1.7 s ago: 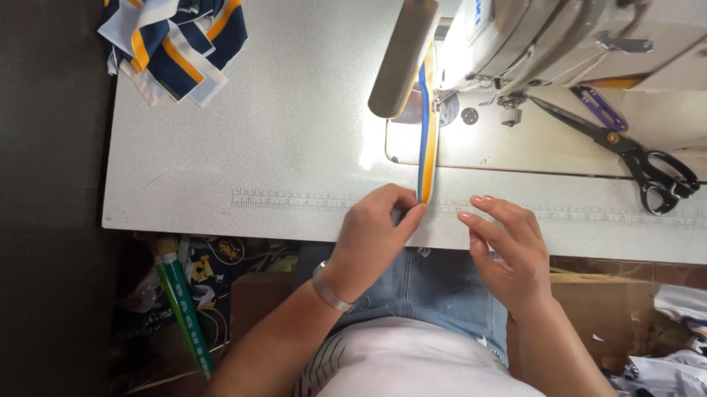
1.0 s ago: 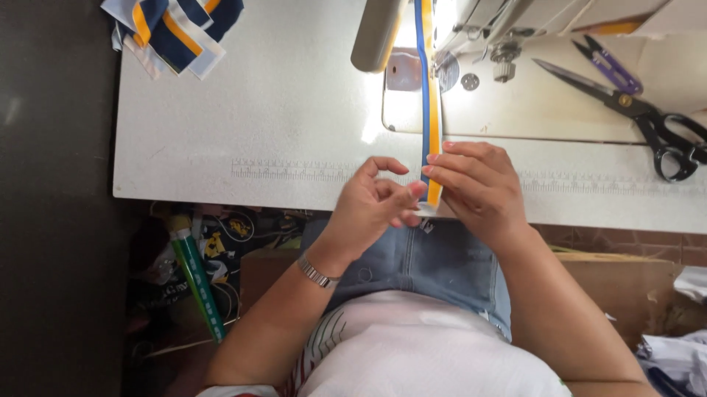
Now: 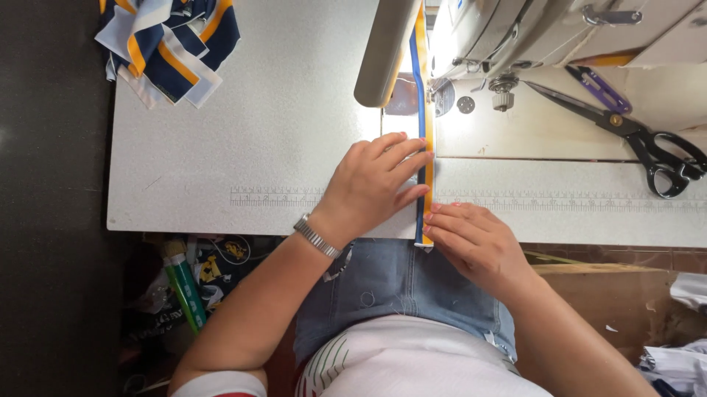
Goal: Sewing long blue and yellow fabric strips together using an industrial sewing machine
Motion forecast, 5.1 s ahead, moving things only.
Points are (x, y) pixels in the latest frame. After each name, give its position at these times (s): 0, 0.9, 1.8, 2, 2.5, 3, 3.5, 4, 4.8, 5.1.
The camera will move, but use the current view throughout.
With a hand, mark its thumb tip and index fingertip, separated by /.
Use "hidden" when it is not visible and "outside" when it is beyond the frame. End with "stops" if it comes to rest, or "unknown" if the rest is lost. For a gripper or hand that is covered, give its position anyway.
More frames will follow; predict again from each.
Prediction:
navy and yellow fabric strip: (424, 127) (413, 139) (417, 101) (416, 109) (412, 117) (415, 107) (414, 98) (400, 3) outside outside
navy and yellow fabric strip: hidden hidden hidden hidden hidden hidden hidden hidden outside (258, 156)
left hand: (428, 185)/(429, 155) (423, 162)/(424, 129) (423, 147)/(420, 131) (418, 158)/(416, 150) (415, 162)/(407, 159) (413, 132)/(412, 125) (411, 113)/(404, 110) (415, 112)/(409, 70) (170, 39)/(150, 2) (430, 261)/(441, 262)
right hand: (428, 233)/(426, 232) (417, 206)/(414, 203) (424, 155)/(424, 152) (425, 159)/(423, 155) (431, 175)/(420, 166) (437, 141)/(422, 132) (434, 125)/(423, 115) (440, 127)/(430, 106) (455, 128)/(441, 111) (404, 240)/(384, 208)

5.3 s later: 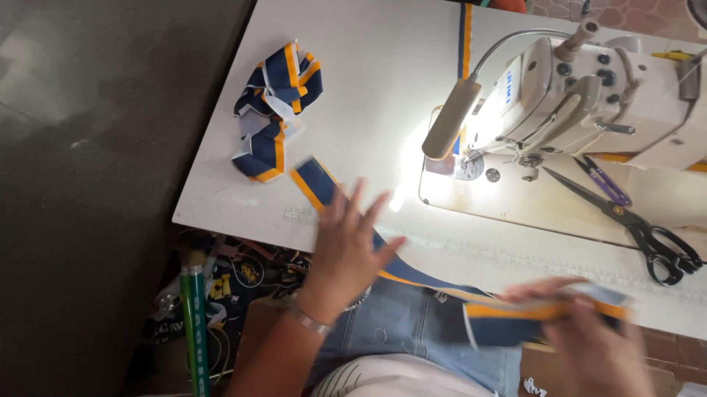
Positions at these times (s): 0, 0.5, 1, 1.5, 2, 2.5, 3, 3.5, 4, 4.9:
navy and yellow fabric strip: (425, 281) (599, 264) (599, 240) (567, 312) (583, 310) (565, 313) (513, 368) (469, 286) (437, 306) (455, 232)
left hand: (405, 239)/(387, 193) (562, 315)/(549, 285) (352, 251)/(344, 243) (325, 335)/(336, 338) (455, 374)/(487, 362) (522, 307)/(530, 294) (513, 384)/(547, 375) (465, 243)/(464, 245) (396, 202)/(393, 200) (454, 189)/(439, 202)
right hand: (575, 303)/(546, 294) (669, 216)/(617, 207) outside outside (692, 272)/(674, 258) (644, 286)/(632, 270) (472, 381)/(477, 363) (472, 327)/(470, 306) (481, 277)/(494, 233) (461, 235)/(461, 225)

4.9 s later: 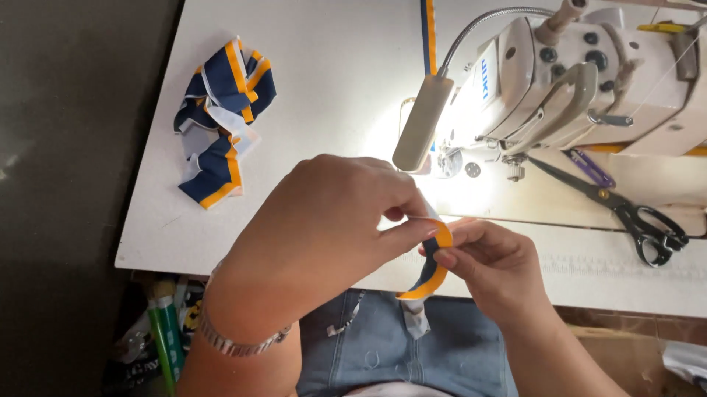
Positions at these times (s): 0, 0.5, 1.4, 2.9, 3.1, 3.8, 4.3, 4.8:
navy and yellow fabric strip: (434, 262) (395, 247) (422, 255) (441, 243) stops
left hand: (427, 221)/(412, 234) (377, 210)/(378, 213) (413, 201)/(411, 180) (440, 185)/(442, 195) (442, 202)/(448, 188) (438, 191)/(446, 171) stops
right hand: (442, 258)/(440, 245) (406, 257)/(408, 225) (431, 268)/(432, 259) (439, 244)/(436, 238) (438, 242)/(438, 234) (441, 220)/(440, 216) stops

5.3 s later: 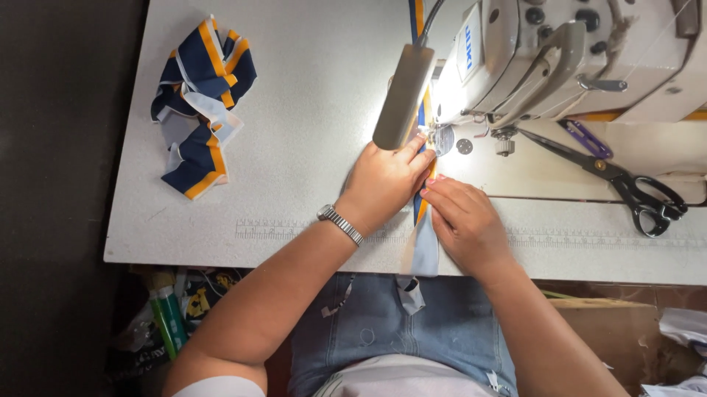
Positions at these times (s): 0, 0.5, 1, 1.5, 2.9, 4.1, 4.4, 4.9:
navy and yellow fabric strip: (423, 226) (422, 232) (446, 276) (436, 253) (425, 242) (429, 229) (428, 225) (427, 254)
left hand: (424, 164)/(432, 149) (386, 262)/(391, 235) (442, 295)/(453, 285) (441, 295)/(438, 285) (427, 222)/(429, 196) (431, 171)/(422, 149) (424, 161)/(420, 142) (410, 296)/(410, 276)
right hand: (430, 203)/(423, 195) (414, 290)/(417, 256) (457, 369)/(441, 374) (475, 300)/(465, 297) (432, 262)/(424, 250) (439, 214)/(434, 205) (449, 236)/(446, 217) (424, 336)/(427, 333)

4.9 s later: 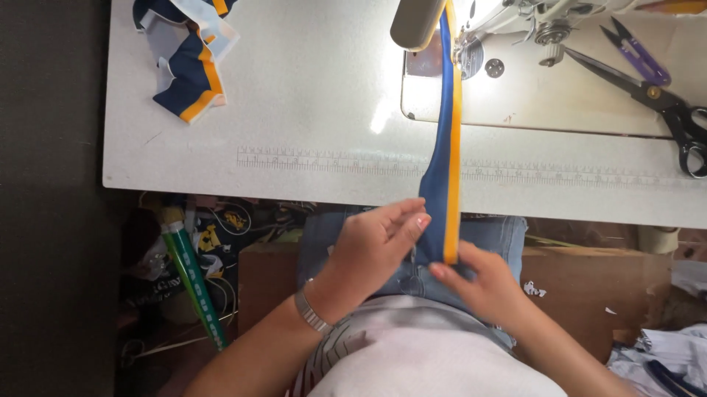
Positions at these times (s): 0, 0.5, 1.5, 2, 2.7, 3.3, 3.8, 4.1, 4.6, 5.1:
navy and yellow fabric strip: (444, 182) (440, 189) (442, 161) (440, 150) (445, 144) (451, 133) (454, 160) (449, 166) (451, 154) (449, 141)
left hand: (424, 223)/(423, 204) (445, 230)/(451, 239) (442, 155)/(445, 124) (440, 152)/(442, 119) (448, 103)/(441, 73) (445, 78)/(443, 53) (436, 194)/(432, 175) (450, 202)/(458, 213) (459, 218)/(450, 213) (451, 140)/(451, 115)
right hand: (434, 268)/(436, 266) (420, 312)/(442, 311) (444, 191)/(440, 186) (444, 193)/(440, 183) (460, 141)/(453, 141) (468, 139)/(472, 132) (439, 279)/(439, 268) (422, 296)/(454, 300) (457, 183)/(458, 174) (446, 189)/(445, 185)

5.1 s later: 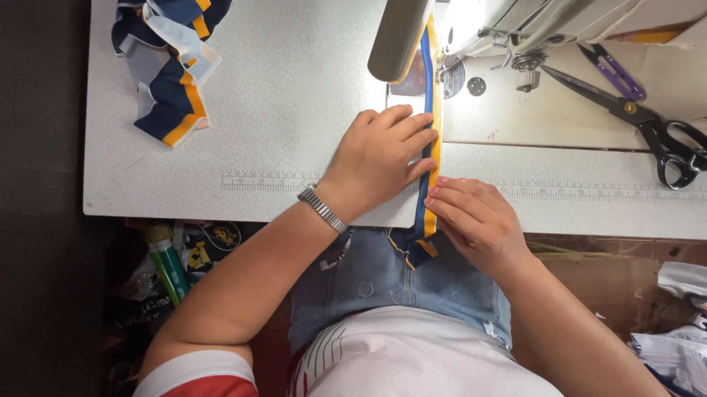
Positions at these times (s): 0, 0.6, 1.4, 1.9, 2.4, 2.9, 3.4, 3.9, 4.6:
navy and yellow fabric strip: (431, 160) (427, 154) (430, 145) (439, 184) (433, 195) (433, 165) (432, 149) stops
left hand: (434, 158)/(433, 134) (429, 154)/(430, 121) (420, 117)/(417, 82) (407, 232)/(410, 201) (438, 242)/(443, 250) (436, 254)/(428, 246) (432, 173)/(436, 147) (432, 172)/(435, 139) (435, 126)/(423, 97)
right hand: (429, 207)/(428, 204) (427, 201)/(424, 193) (449, 211)/(446, 189) (415, 304)/(415, 299) (410, 344)/(453, 348) (429, 216)/(428, 211) (427, 217)/(423, 213) (440, 219)/(428, 206) (456, 163)/(439, 161)

